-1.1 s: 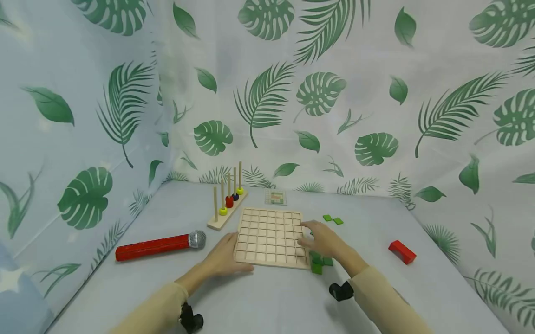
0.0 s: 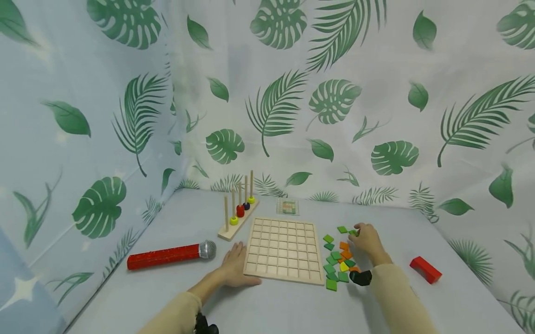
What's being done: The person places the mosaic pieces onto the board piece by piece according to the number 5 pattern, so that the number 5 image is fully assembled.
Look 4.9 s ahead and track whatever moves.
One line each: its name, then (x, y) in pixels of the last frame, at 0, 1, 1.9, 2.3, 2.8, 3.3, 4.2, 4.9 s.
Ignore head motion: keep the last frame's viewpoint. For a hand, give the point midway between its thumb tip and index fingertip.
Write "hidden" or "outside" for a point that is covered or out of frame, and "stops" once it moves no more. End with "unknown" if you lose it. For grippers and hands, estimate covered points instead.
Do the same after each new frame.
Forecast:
light green square tile: (354, 232) (353, 232) (303, 229) stops
right hand: (360, 232) (362, 232) (312, 228) (308, 229) (309, 229) (310, 228) (349, 222) (355, 230)

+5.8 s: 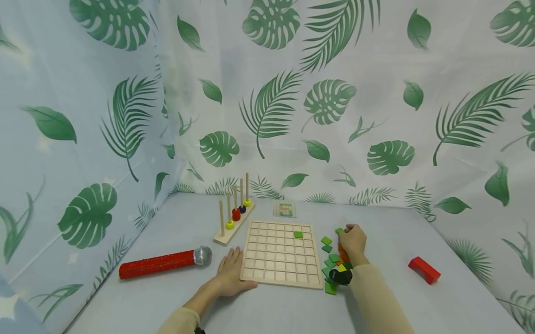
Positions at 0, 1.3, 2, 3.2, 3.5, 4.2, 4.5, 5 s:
light green square tile: (339, 231) (300, 228) (290, 231) stops
right hand: (354, 230) (312, 223) (300, 226) (300, 227) (310, 224) (332, 233) (334, 235) (337, 236)

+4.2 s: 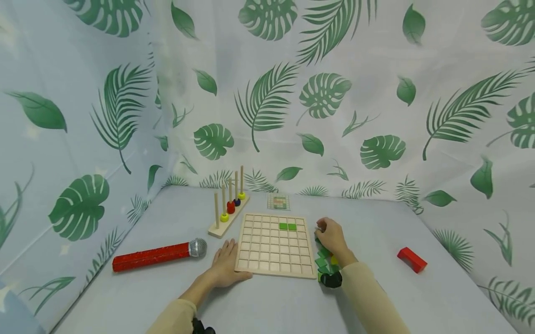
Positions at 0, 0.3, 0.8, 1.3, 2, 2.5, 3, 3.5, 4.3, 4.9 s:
light green square tile: (319, 232) (319, 231) (320, 230) (320, 230) (305, 222) (288, 222) (278, 222) stops
right hand: (326, 226) (328, 227) (330, 229) (329, 228) (314, 219) (297, 219) (286, 219) (281, 222) (282, 222) (305, 220)

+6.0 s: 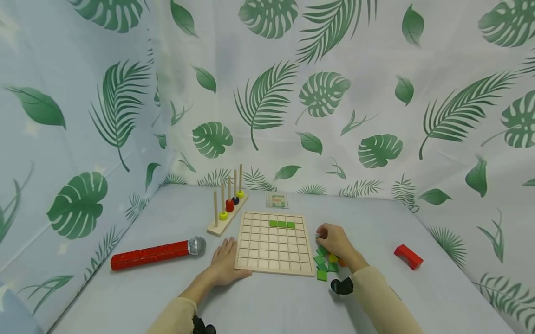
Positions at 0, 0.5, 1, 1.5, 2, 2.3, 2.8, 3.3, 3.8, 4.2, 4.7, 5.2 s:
dark green quarter-circle tile: (317, 237) (314, 236) (315, 234) (314, 232) (311, 224) (295, 222) (276, 220) (267, 220) (266, 220) stops
right hand: (325, 236) (320, 233) (322, 232) (320, 231) (318, 223) (302, 220) (282, 218) (273, 219) (271, 220) (272, 221) (280, 217) (304, 218)

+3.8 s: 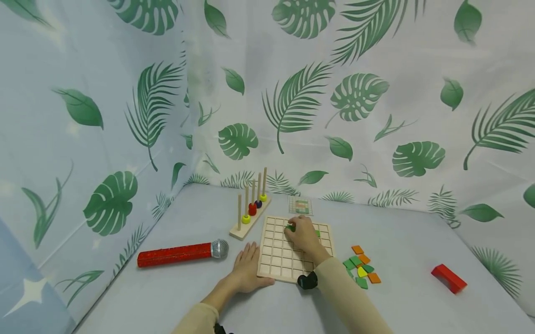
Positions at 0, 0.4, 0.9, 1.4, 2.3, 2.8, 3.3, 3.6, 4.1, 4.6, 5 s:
orange square tile: (357, 250) (357, 250) (357, 250) (357, 250) (360, 248) (362, 247) (350, 241) (333, 239) (314, 237) (297, 236) (290, 236)
right hand: (295, 226) (295, 228) (305, 224) (331, 227) (369, 246) (371, 246) (359, 240) (342, 237) (322, 235) (305, 233) (297, 235)

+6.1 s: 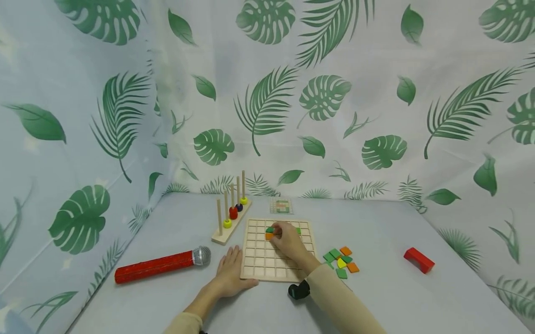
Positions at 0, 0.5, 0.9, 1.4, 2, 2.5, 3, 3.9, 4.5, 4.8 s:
orange square tile: (346, 250) (346, 250) (346, 250) (346, 250) (346, 250) (345, 251) (343, 246) (312, 242) (295, 243) (284, 244)
right hand: (281, 232) (298, 230) (319, 231) (345, 239) (358, 247) (355, 248) (353, 243) (321, 238) (304, 240) (295, 240)

